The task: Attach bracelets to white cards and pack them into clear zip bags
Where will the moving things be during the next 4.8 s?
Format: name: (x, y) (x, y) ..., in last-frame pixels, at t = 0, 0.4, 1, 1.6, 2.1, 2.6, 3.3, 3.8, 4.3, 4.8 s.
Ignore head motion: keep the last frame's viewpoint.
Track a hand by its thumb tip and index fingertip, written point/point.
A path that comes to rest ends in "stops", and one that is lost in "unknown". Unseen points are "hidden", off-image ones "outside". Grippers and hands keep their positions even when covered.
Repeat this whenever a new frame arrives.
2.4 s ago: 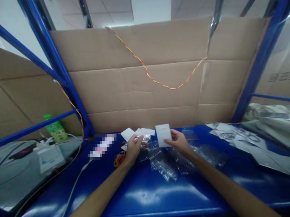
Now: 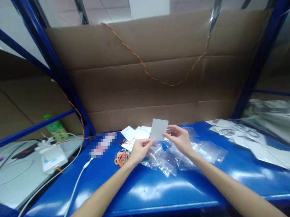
white card: (159, 130) (161, 129) (162, 126) (163, 125) (158, 130) (158, 131) (155, 142) (151, 153) (151, 151) (151, 149)
clear zip bag: (152, 154) (152, 153) (152, 153) (151, 150) (152, 151) (152, 151) (152, 149) (151, 151) (151, 149) (151, 147)
left hand: (156, 140)/(157, 144) (155, 141)/(157, 144) (155, 140)/(155, 146) (155, 141)/(154, 140) (157, 143)/(155, 144) (156, 140)/(157, 143) (155, 140)/(156, 143) (155, 139)/(156, 141) (153, 138)/(155, 139) (153, 141)/(154, 136)
right hand: (163, 134)/(165, 129) (164, 131)/(166, 127) (166, 130)/(167, 125) (167, 128)/(169, 124) (163, 134)/(164, 129) (163, 134)/(165, 124) (162, 135)/(159, 129) (158, 143)/(156, 141) (158, 145)/(153, 139) (157, 145)/(153, 136)

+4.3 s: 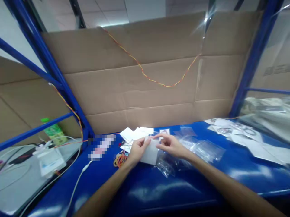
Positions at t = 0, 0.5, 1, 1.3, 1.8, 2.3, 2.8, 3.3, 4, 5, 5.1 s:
white card: (150, 152) (150, 150) (148, 143) (154, 143) (155, 141) (156, 140) (156, 143) (150, 147) (151, 145) (151, 151) (151, 153)
clear zip bag: (150, 150) (150, 148) (148, 140) (154, 141) (155, 138) (156, 138) (156, 141) (150, 145) (151, 143) (151, 149) (152, 150)
thin cord bracelet: hidden hidden hidden hidden (142, 147) (143, 146) (144, 142) hidden hidden (158, 136) (162, 134)
left hand: (151, 139)/(154, 140) (151, 142)/(153, 137) (146, 136)/(147, 131) (149, 137)/(152, 137) (131, 139)/(125, 146) (143, 148)/(140, 148) (141, 145)/(140, 146) (150, 145)/(150, 142) (142, 133)/(149, 137) (154, 142)/(153, 144) (154, 143)/(154, 144)
right hand: (156, 146)/(152, 140) (156, 146)/(151, 137) (156, 145)/(154, 141) (159, 139)/(157, 138) (161, 136)/(159, 136) (162, 136)/(160, 135) (161, 138)/(158, 137) (157, 144)/(154, 142) (157, 142)/(155, 141) (162, 133)/(163, 132) (163, 131)/(164, 131)

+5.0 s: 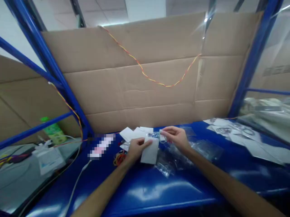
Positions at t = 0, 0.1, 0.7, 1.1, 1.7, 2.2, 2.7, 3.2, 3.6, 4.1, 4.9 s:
white card: (150, 151) (151, 152) (152, 154) stops
clear zip bag: (150, 148) (151, 150) (153, 152) stops
left hand: (153, 141)/(152, 143) (154, 142)/(153, 144) (156, 144)/(156, 147) (156, 144)/(156, 148) (157, 144)/(157, 146) (157, 144)/(158, 144) (157, 145)/(158, 142) (157, 146)/(159, 141) (156, 145)/(158, 141) (156, 145)/(158, 141) (155, 141)/(157, 140)
right hand: (161, 132)/(162, 132) (163, 130)/(164, 130) (160, 136)/(160, 136) (162, 140)/(156, 138) (158, 140)/(155, 141) (157, 138)/(158, 138) (157, 140)/(156, 135) (158, 138)/(160, 138) (158, 137)/(155, 141) (158, 138)/(156, 138) (157, 143)/(154, 140)

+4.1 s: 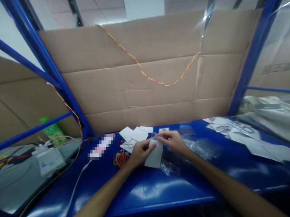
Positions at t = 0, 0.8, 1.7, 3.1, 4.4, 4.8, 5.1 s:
white card: (154, 154) (153, 154) (152, 137) (149, 136) (147, 135) (147, 133) (153, 135)
clear zip bag: (154, 152) (153, 153) (154, 136) (151, 135) (149, 132) (149, 131) (155, 132)
left hand: (156, 144)/(158, 140) (154, 140)/(157, 139) (145, 132)/(151, 134) (142, 131)/(146, 133) (140, 129)/(145, 132) (140, 130)/(146, 132) (146, 133)/(156, 139)
right hand: (158, 138)/(156, 138) (157, 142)/(153, 139) (158, 138)/(156, 134) (159, 140)/(155, 132) (160, 142)/(155, 133) (161, 135)/(162, 128) (161, 130)/(159, 133)

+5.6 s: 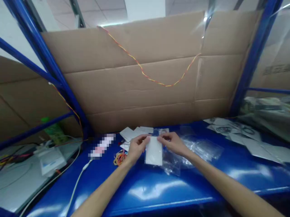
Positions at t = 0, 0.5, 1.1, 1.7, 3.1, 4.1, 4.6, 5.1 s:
white card: (154, 151) (156, 153) (155, 153) (157, 152) (158, 147) (157, 143) stops
clear zip bag: (154, 149) (156, 152) (155, 152) (157, 151) (158, 147) (157, 143) stops
left hand: (151, 138)/(151, 137) (149, 139)/(151, 135) (150, 141)/(151, 141) (149, 142)/(154, 141) (153, 140)/(150, 147) (150, 138)/(149, 143) (150, 137)/(150, 138) (150, 137)/(149, 138)
right hand: (157, 138)/(158, 144) (158, 137)/(156, 137) (163, 133)/(157, 134) (156, 139)/(155, 142) (157, 140)/(156, 135) (159, 134)/(158, 133) (160, 134)/(160, 135) (159, 134)/(160, 136)

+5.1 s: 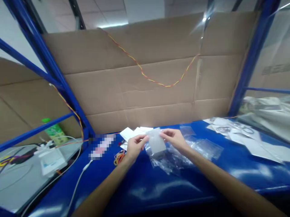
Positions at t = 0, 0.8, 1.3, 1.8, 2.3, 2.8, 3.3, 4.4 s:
white card: (156, 142) (166, 127) (164, 126) (161, 132) (160, 133) stops
clear zip bag: (156, 142) (166, 127) (164, 126) (161, 132) (160, 133) stops
left hand: (150, 137)/(149, 138) (148, 139)/(147, 135) (148, 145)/(152, 142) (149, 147)/(154, 147) (143, 143)/(150, 138) (144, 143)/(143, 137) (142, 137)/(144, 138) (135, 133)/(137, 130)
right hand: (159, 134)/(160, 136) (171, 124)/(171, 122) (170, 127)/(168, 127) (164, 140)/(158, 132) (164, 138)/(160, 133) (163, 140)/(160, 135) (162, 145)/(160, 147) (162, 138)/(160, 134)

